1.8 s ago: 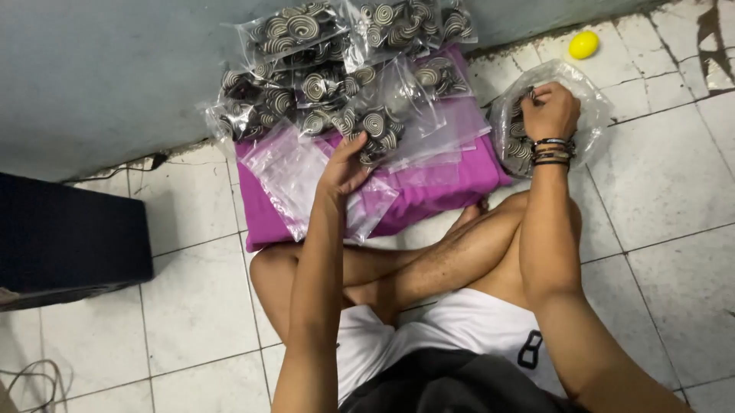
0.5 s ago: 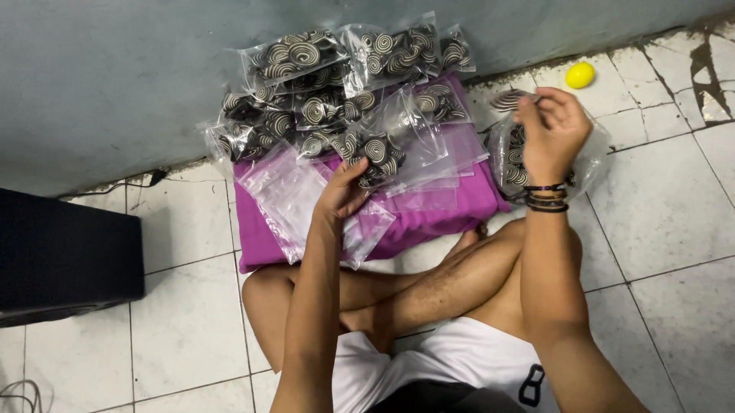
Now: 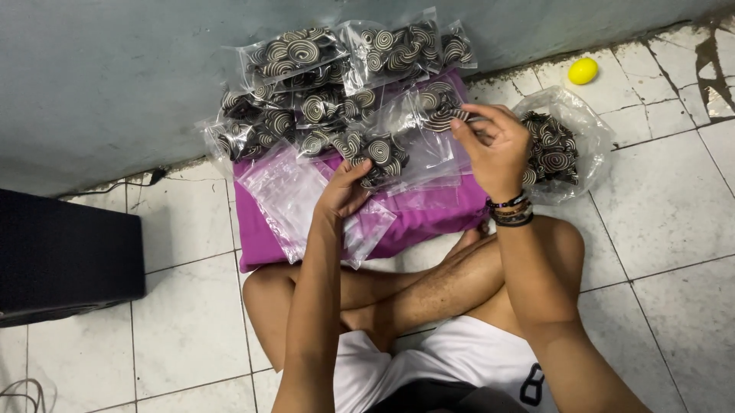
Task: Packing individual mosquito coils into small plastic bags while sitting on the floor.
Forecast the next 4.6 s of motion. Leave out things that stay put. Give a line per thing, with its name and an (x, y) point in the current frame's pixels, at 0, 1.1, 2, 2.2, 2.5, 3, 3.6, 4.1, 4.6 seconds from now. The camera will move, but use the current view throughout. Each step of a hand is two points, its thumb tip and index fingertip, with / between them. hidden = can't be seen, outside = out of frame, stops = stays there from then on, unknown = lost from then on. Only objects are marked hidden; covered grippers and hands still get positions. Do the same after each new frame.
black and white spiral coil: (446, 118) (419, 151) (417, 153) (413, 159) (413, 157) (411, 159) hidden hidden hidden
right hand: (454, 123)/(463, 108) (440, 131)/(442, 121) (442, 132)/(438, 129) (437, 140)/(429, 137) (440, 137)/(436, 135) (440, 142)/(430, 140) (431, 148)/(430, 176) (436, 154)/(427, 139) (448, 148)/(437, 130)

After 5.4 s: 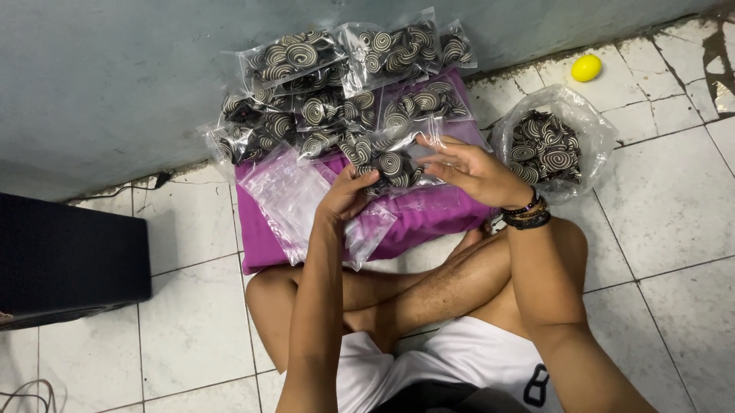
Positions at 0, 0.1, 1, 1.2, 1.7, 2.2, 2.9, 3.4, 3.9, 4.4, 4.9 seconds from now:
left hand: (374, 178)/(377, 162) (374, 178)/(377, 162) (372, 180)/(376, 164) (371, 177)/(375, 162) (361, 173)/(366, 161) (365, 162)/(372, 152) (365, 167)/(371, 158) (366, 164)/(372, 156) (369, 166)/(375, 161) stops
right hand: (432, 168)/(418, 148) (430, 168)/(418, 144) (425, 163)/(420, 121) (423, 162)/(416, 122) (536, 116)/(534, 119) (501, 153)/(509, 138) (507, 154)/(510, 153) (504, 154)/(504, 155) (503, 156)/(499, 158) (512, 147)/(511, 154) (512, 156)/(510, 155)

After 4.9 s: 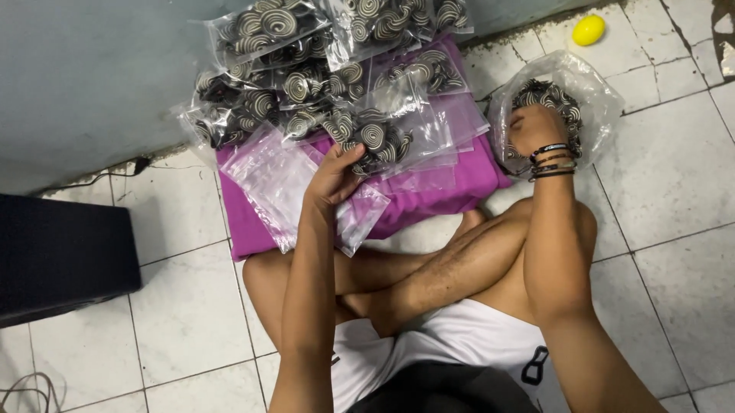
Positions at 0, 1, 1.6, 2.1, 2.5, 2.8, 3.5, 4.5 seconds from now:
black and white spiral coil: hidden (544, 72) (464, 109) (422, 136) (420, 138) (416, 138) (412, 137) (400, 132)
right hand: (515, 129)/(512, 127) (559, 67)/(566, 64) (481, 104)/(488, 90) (452, 114)/(455, 101) (442, 116)/(447, 112) (438, 128)/(435, 126) (429, 158)/(432, 141) (418, 156)/(419, 138)

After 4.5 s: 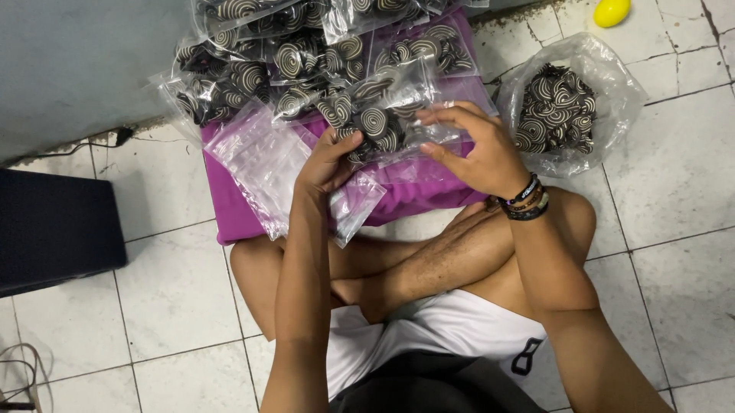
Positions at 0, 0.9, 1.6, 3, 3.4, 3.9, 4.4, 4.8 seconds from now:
left hand: (360, 135)/(366, 119) (362, 133)/(369, 119) (359, 141)/(365, 125) (361, 137)/(367, 123) (364, 139)/(366, 130) (366, 135)/(370, 128) (365, 141)/(368, 129) (363, 148)/(365, 134)
right hand: (422, 146)/(424, 124) (424, 138)/(432, 109) (420, 146)/(411, 117) (415, 167)/(405, 136) (420, 170)/(407, 131) (417, 168)/(409, 140) (426, 178)/(421, 129) (424, 175)/(414, 131)

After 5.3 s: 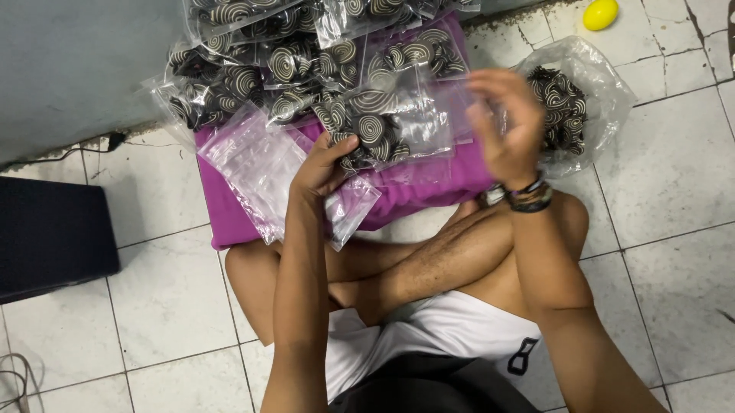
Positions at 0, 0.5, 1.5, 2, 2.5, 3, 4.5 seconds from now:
right hand: (470, 104)/(465, 87) (500, 144)/(510, 124) (504, 118)/(514, 124) (521, 104)/(527, 79) (525, 109)/(522, 89) (508, 119)/(516, 108) (547, 69)/(580, 51)

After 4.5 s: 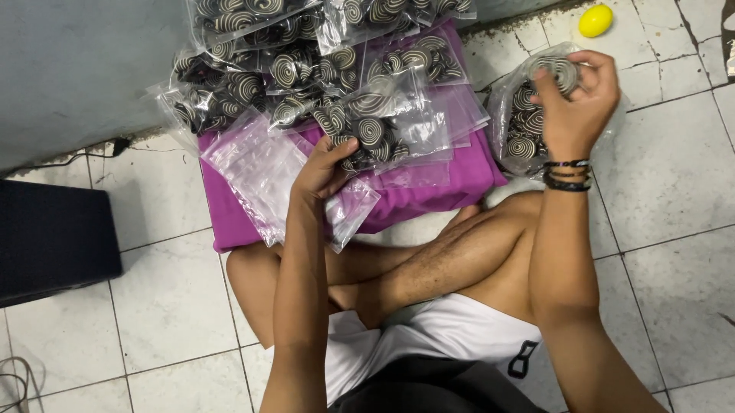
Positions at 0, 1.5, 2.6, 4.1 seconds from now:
black and white spiral coil: (556, 76) (432, 125) (412, 128) (394, 122)
right hand: (542, 75)/(574, 57) (445, 126)/(454, 98) (443, 137)/(437, 119) (433, 134)/(413, 112)

